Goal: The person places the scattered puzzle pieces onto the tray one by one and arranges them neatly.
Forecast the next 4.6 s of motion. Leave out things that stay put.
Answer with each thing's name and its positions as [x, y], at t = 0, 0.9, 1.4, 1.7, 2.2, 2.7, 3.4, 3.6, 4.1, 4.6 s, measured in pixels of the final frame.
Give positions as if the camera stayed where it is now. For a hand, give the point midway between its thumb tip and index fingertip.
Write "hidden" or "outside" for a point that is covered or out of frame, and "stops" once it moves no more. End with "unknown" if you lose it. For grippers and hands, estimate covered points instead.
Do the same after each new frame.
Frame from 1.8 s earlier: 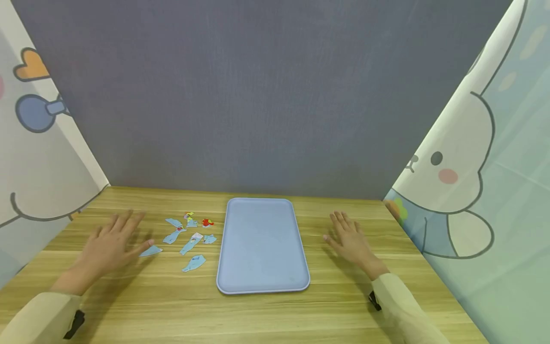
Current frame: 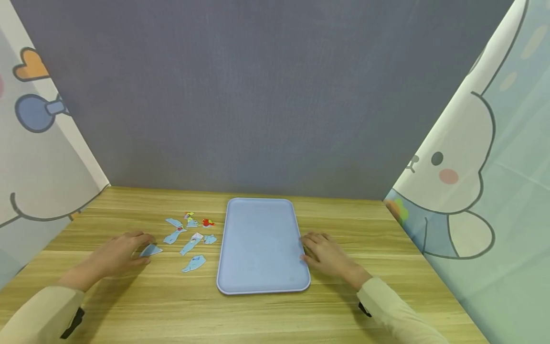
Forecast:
light blue triangular puzzle piece: [151, 250] [153, 250] [153, 249] [153, 249] [158, 244] [177, 241] [201, 235] [208, 234] [222, 226] [232, 219]
left hand: [144, 256] [143, 257] [144, 256] [143, 256] [149, 252] [168, 246] [195, 241] [202, 240] [216, 232] [228, 222]

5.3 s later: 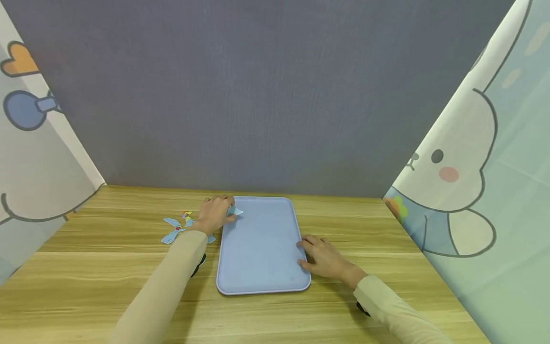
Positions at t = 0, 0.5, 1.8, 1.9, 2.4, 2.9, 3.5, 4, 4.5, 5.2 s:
left hand: [231, 214] [233, 214] [231, 216] [231, 216] [231, 222] [225, 231] [212, 240] [207, 243] stops

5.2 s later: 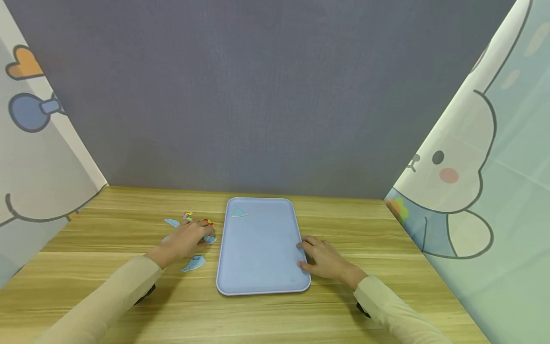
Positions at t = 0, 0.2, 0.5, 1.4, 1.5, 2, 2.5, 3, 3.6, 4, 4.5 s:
small light blue patterned puzzle piece: [210, 239] [210, 239] [211, 238] [217, 229] [219, 228] [229, 225] [239, 222] [247, 214] [254, 208] [256, 208] [259, 207]
left hand: [206, 246] [207, 246] [207, 244] [214, 233] [216, 231] [227, 229] [237, 226] [246, 216] [254, 211] [255, 211] [258, 210]

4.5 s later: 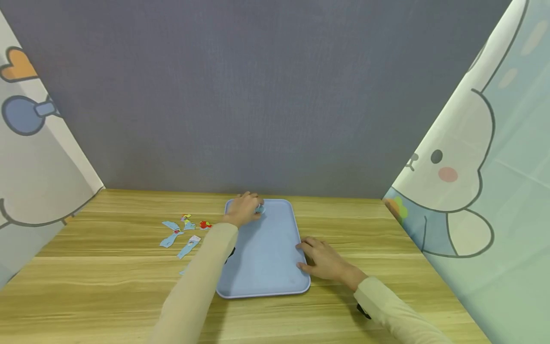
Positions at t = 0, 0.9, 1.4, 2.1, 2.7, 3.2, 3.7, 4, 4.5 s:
left hand: [259, 212] [261, 215] [262, 213] [262, 211] [252, 212] [240, 219] [223, 222] [213, 225] [204, 228]

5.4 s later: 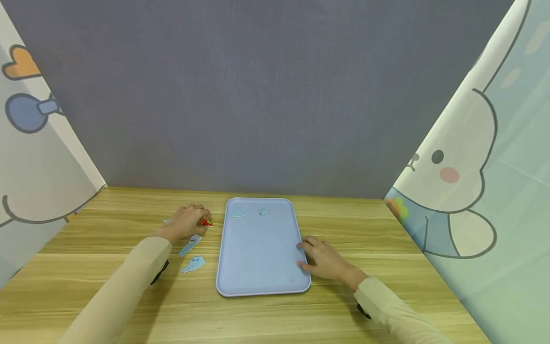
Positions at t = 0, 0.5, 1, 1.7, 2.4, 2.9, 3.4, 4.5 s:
red puzzle piece: [205, 223] [204, 222] [206, 220] [220, 215] [238, 219] [253, 220] [266, 216] [276, 212]
left hand: [203, 227] [203, 229] [203, 225] [218, 220] [238, 225] [252, 226] [266, 222] [276, 216]

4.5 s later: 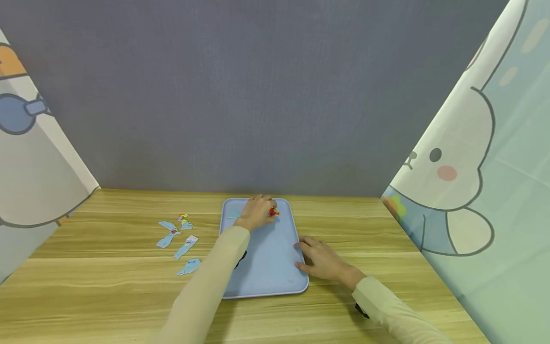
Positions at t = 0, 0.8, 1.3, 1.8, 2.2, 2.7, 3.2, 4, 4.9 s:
left hand: [273, 216] [280, 214] [281, 213] [281, 214] [279, 213] [273, 216] [260, 225] [236, 238] [205, 256]

